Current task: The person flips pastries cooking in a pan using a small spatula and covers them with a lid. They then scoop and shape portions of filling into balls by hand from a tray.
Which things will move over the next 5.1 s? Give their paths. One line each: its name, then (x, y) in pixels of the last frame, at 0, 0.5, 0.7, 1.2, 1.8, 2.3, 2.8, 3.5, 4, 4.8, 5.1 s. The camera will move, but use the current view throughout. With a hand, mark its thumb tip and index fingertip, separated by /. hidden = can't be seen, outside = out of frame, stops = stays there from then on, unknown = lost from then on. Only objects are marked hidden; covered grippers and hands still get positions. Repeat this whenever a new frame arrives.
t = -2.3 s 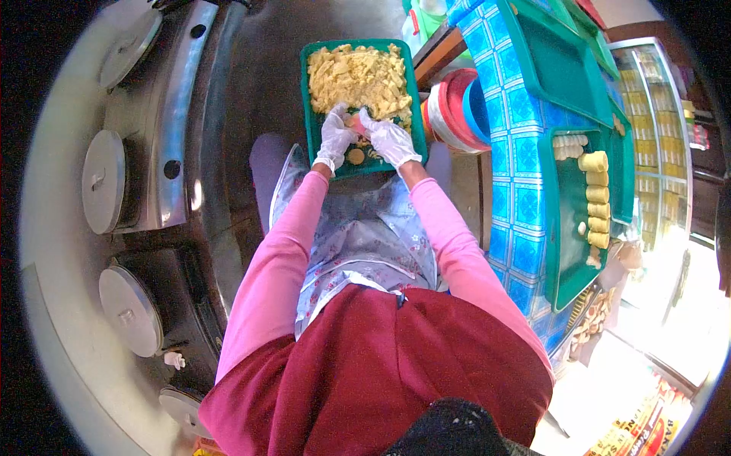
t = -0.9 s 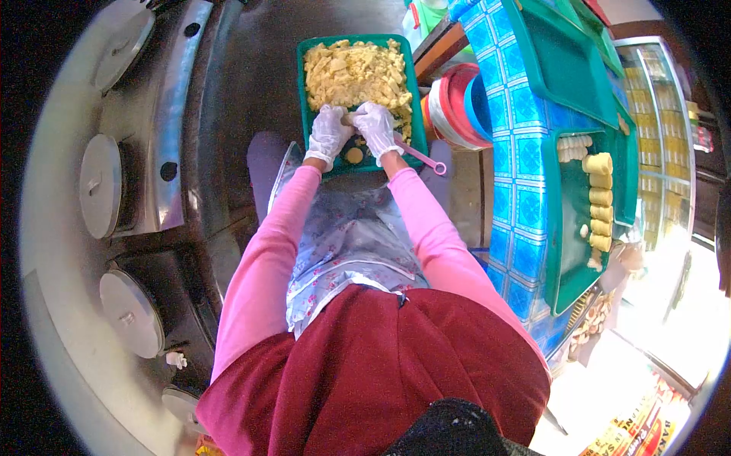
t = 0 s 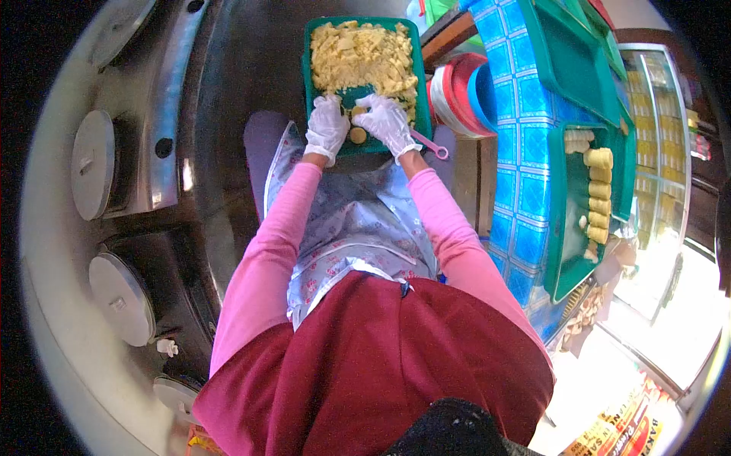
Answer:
round yellow filling disc: (358, 135) (358, 135) (358, 135) (358, 135) (368, 121) (379, 106) (374, 113) (387, 109) hidden hidden (540, 13)
round yellow filling disc: (358, 113) (355, 112) (371, 104) (386, 95) hidden hidden (388, 113) hidden hidden hidden hidden
left hand: (344, 115)/(334, 105) (341, 121)/(335, 110) (341, 120)/(336, 109) (341, 120)/(336, 108) (347, 116)/(339, 105) (352, 121)/(344, 112) (361, 108)/(352, 99) (351, 128)/(340, 115) stops
right hand: (360, 116)/(363, 103) (357, 114)/(352, 97) (377, 94)/(365, 91) (380, 102)/(382, 79) (355, 134)/(356, 132) (383, 110)/(372, 89) (377, 116)/(370, 100) (386, 122)/(381, 103) (549, 23)/(547, 14) (533, 9)/(539, 11) (543, 10)/(543, 12)

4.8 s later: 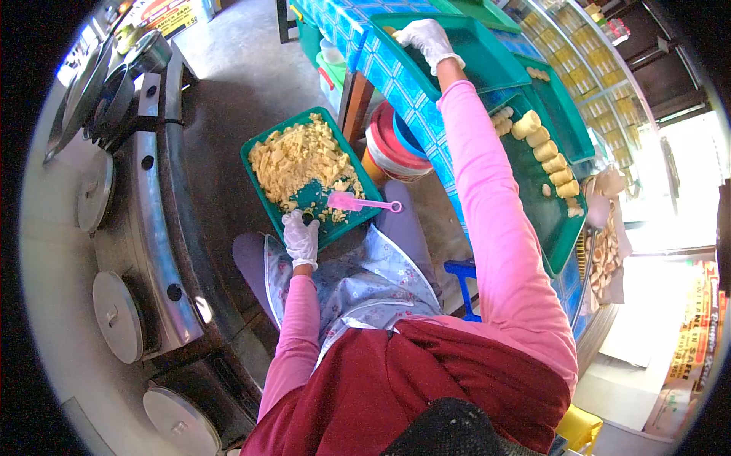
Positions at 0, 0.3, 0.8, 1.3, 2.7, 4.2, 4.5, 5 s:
pink plastic spatula: (362, 203) (362, 203) (362, 203) (362, 203) (362, 203) (343, 200) (345, 193) (307, 200)
left hand: (315, 223)/(301, 214) (315, 223)/(301, 215) (316, 223)/(301, 214) (315, 223)/(301, 215) (314, 222)/(300, 214) (325, 177)/(322, 169) (321, 196)/(316, 186) (314, 207)/(294, 189)
right hand: (396, 38)/(402, 34) (403, 32)/(406, 33) (408, 33)/(408, 38) (397, 36)/(392, 20) (383, 22)/outside (351, 198)/(352, 195) (352, 194)/(343, 182) (315, 200)/(306, 186)

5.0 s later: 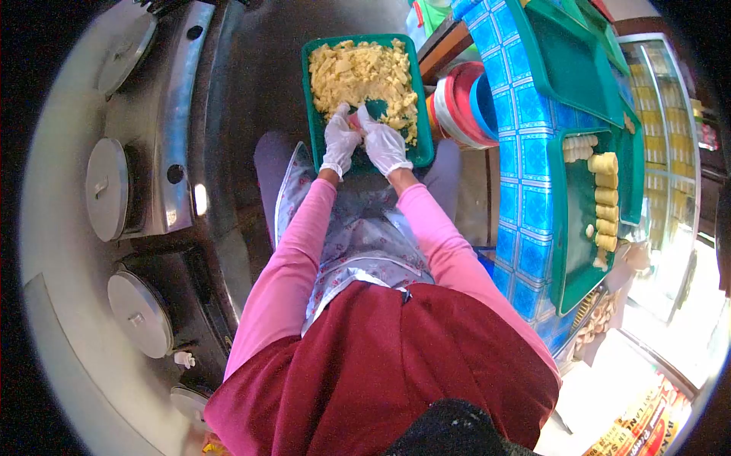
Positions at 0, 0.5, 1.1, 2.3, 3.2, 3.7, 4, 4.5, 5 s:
pink plastic spatula: (356, 123) (422, 153) (376, 125) (372, 140) (357, 126) (357, 135) (398, 156) (413, 162) (413, 162)
small green ring mold: hidden (367, 141) hidden hidden (357, 123) (353, 122) (365, 118) (361, 119) (352, 149)
left hand: (359, 132)/(345, 106) (375, 152)/(367, 140) (366, 121)/(356, 113) (367, 124)/(363, 124) (362, 126)/(353, 116) (365, 123)/(349, 110) (362, 125)/(367, 101) (362, 125)/(354, 118) (356, 155)/(347, 144)
right hand: (366, 127)/(362, 109) (390, 149)/(399, 148) (380, 120)/(382, 124) (376, 131)/(376, 125) (364, 117)/(368, 117) (364, 124)/(368, 119) (390, 137)/(389, 131) (362, 116)/(368, 115) (351, 128)/(354, 116)

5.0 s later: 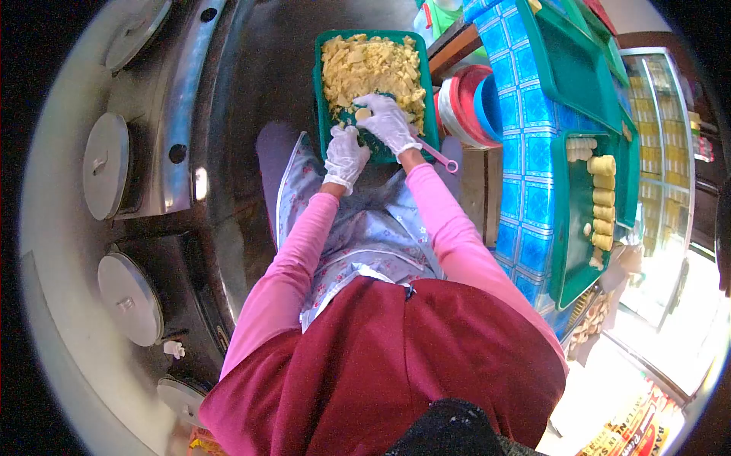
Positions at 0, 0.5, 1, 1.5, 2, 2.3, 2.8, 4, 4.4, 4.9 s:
pink plastic spatula: (428, 148) (428, 148) (428, 148) (428, 148) (412, 112) (372, 109) (374, 129) (388, 134) (427, 144) (427, 144)
small green ring mold: (360, 139) (363, 119) (363, 120) (356, 109) (357, 110) (358, 111) (360, 112) (366, 118) stops
round yellow filling disc: (363, 115) (452, 59) (540, 24) stops
left hand: (363, 145)/(354, 134) (368, 124)/(361, 116) (367, 126)/(359, 116) (365, 111)/(354, 97) (366, 100)/(364, 97) (369, 116)/(358, 106) (369, 122)/(359, 100) (365, 126)/(368, 103) (364, 123)/(360, 113) (365, 124)/(364, 116)
right hand: (360, 118)/(364, 107) (404, 89)/(405, 78) (535, 23)/(541, 22) (406, 124)/(417, 121) (403, 122)/(404, 113) (368, 111)/(370, 108) (370, 122)/(373, 114) (390, 136)/(387, 128) (371, 117)/(373, 123) (372, 115)/(375, 116)

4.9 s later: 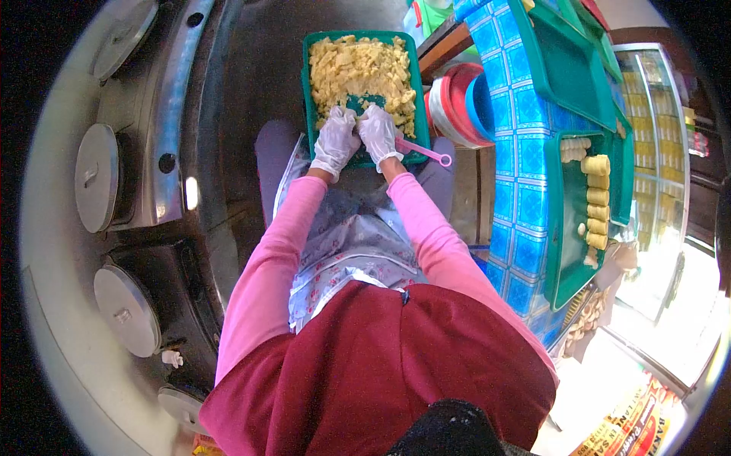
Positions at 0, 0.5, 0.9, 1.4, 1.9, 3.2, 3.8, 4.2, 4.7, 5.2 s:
pink plastic spatula: (418, 149) (418, 149) (418, 149) (418, 149) (418, 149) (386, 115) (377, 105) (387, 129) (370, 121) (391, 131)
small green ring mold: (356, 125) (357, 124) (357, 122) (358, 122) (359, 130) hidden (364, 106) (374, 110) (357, 114) (369, 117)
round yellow filling disc: (348, 123) (345, 124) (424, 70) (534, 21) stops
left hand: (355, 128)/(353, 119) (350, 152)/(343, 138) (363, 127)/(355, 118) (363, 130)/(356, 112) (364, 138)/(358, 122) (380, 113)/(375, 106) (375, 115)/(367, 100) (374, 119)/(373, 102) (371, 122)/(364, 109) (364, 127)/(366, 103)
right hand: (362, 118)/(365, 119) (345, 126)/(342, 113) (448, 53)/(443, 33) (540, 12)/(540, 11) (496, 51)/(498, 55) (386, 136)/(386, 130) (384, 116)/(383, 92) (385, 131)/(389, 125) (374, 121)/(372, 108) (398, 139)/(398, 138)

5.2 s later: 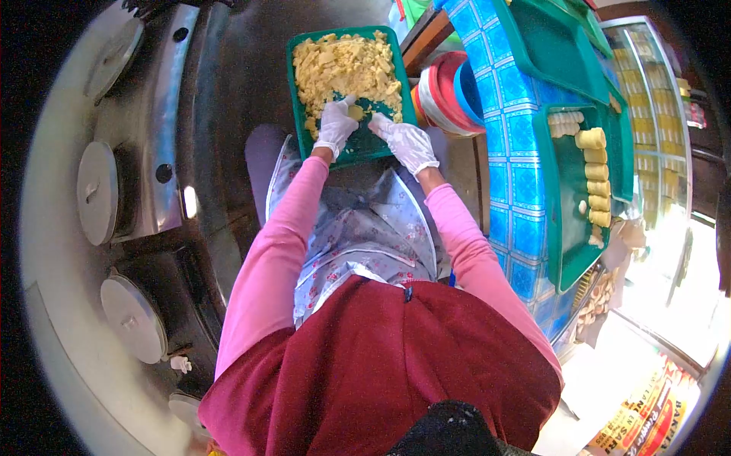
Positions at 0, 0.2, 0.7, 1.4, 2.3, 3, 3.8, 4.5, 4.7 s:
pink plastic spatula: (376, 122) (374, 110) (392, 135) (392, 135) (392, 135) (383, 115) (358, 115) (366, 118) (370, 100)
small green ring mold: (356, 112) (356, 113) (346, 122) (335, 133) (346, 119) (347, 113) (349, 107) hidden hidden
round yellow filling disc: (356, 112) (356, 113) (354, 115) (352, 120) outside stops
left hand: (352, 122)/(352, 99) (354, 123)/(358, 102) (346, 122)/(342, 109) (341, 137)/(330, 129) (353, 128)/(341, 115) (365, 99)/(362, 93) (340, 117)/(337, 98) (353, 107)/(350, 107) (350, 104)/(344, 104)
right hand: (386, 130)/(386, 129) (380, 118)/(380, 110) (351, 116)/(355, 114) (350, 111)/(357, 108) outside (389, 133)/(392, 127) (365, 119)/(366, 114) (376, 121)/(374, 113) (374, 108)/(371, 104)

